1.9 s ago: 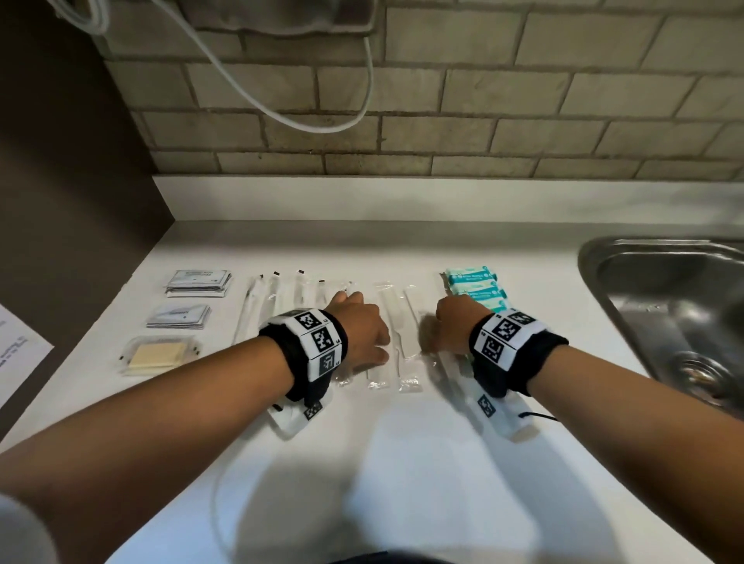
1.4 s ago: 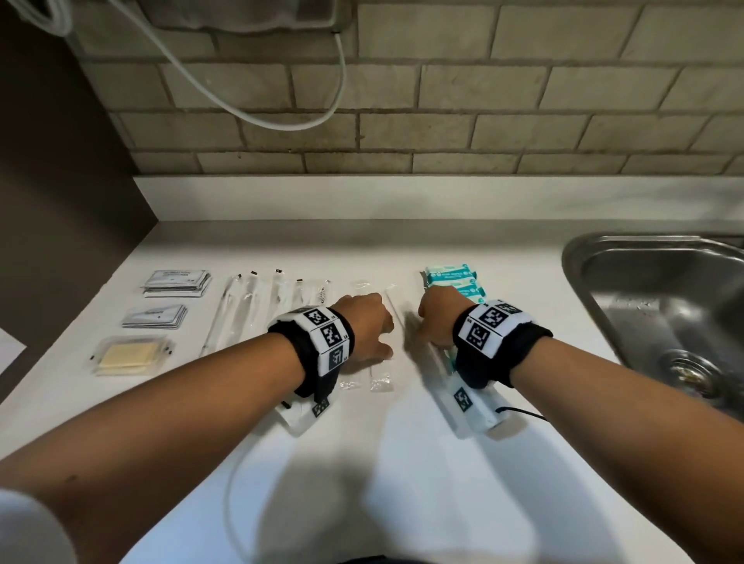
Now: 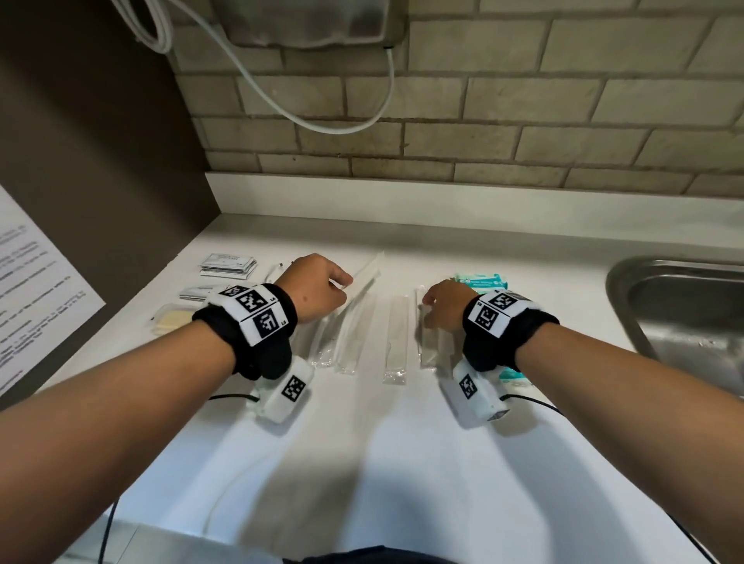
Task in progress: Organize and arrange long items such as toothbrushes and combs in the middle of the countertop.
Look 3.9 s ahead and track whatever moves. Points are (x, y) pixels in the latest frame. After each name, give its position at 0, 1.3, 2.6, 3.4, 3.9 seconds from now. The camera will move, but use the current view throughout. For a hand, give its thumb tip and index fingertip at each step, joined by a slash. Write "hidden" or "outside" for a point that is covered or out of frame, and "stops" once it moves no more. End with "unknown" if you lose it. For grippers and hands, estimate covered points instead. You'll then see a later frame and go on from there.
comb in clear wrapper: (349, 302) (346, 305) (363, 330) (362, 322) (362, 322)
comb in clear wrapper: (398, 337) (370, 343) (398, 327) (399, 332) (392, 332)
comb in clear wrapper: (428, 326) (412, 325) hidden hidden hidden
left hand: (338, 291)/(350, 279) (341, 294)/(354, 285) (378, 353)/(379, 331) (359, 359)/(340, 339) (360, 366)/(336, 338)
right hand: (428, 315)/(431, 309) (345, 344)/(370, 332) (395, 312)/(410, 292) (395, 334)/(385, 325) (367, 355)/(382, 341)

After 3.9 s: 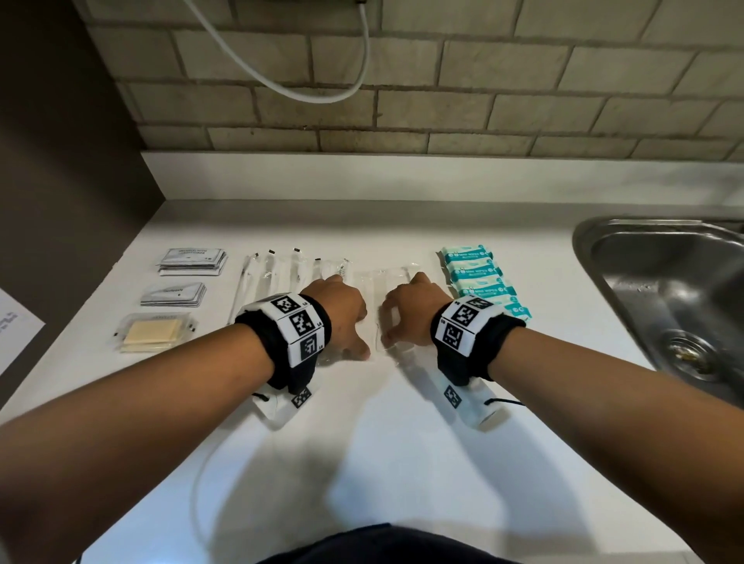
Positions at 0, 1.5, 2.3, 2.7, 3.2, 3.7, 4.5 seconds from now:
comb in clear wrapper: (395, 314) (412, 318) (408, 321) (408, 321) (429, 315) (411, 321) (421, 320)
comb in clear wrapper: hidden (438, 309) (467, 274) (461, 279) (460, 296) (440, 319) (441, 317)
left hand: (371, 353)/(344, 329) (430, 332)/(428, 325) (455, 335)/(443, 300) (458, 320)/(436, 308) (438, 299)/(440, 289) (427, 331)/(429, 312) (436, 354)/(435, 344)
right hand: (378, 342)/(388, 324) (434, 314)/(443, 288) (477, 267)/(475, 262) (476, 275)/(474, 268) (467, 296)/(465, 275) (444, 331)/(440, 317) (446, 323)/(442, 311)

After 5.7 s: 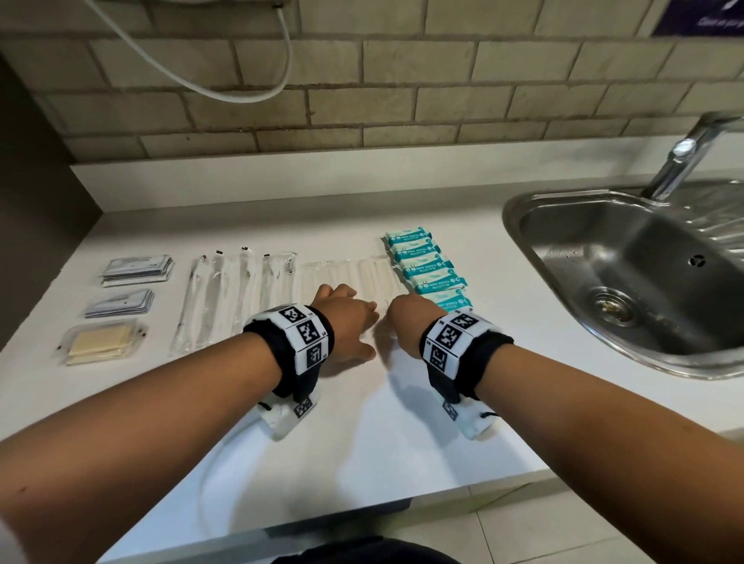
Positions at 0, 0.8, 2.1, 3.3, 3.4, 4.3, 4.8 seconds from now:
left hand: (378, 352)/(372, 328) (378, 351)/(376, 320) (355, 328)/(352, 302) (314, 327)/(293, 317) (315, 327)/(291, 316) (359, 321)/(356, 292) (361, 322)/(359, 299)
right hand: (407, 327)/(401, 317) (405, 322)/(398, 314) (364, 334)/(361, 306) (324, 322)/(330, 316) (325, 319)/(331, 319) (353, 320)/(354, 320) (364, 311)/(371, 311)

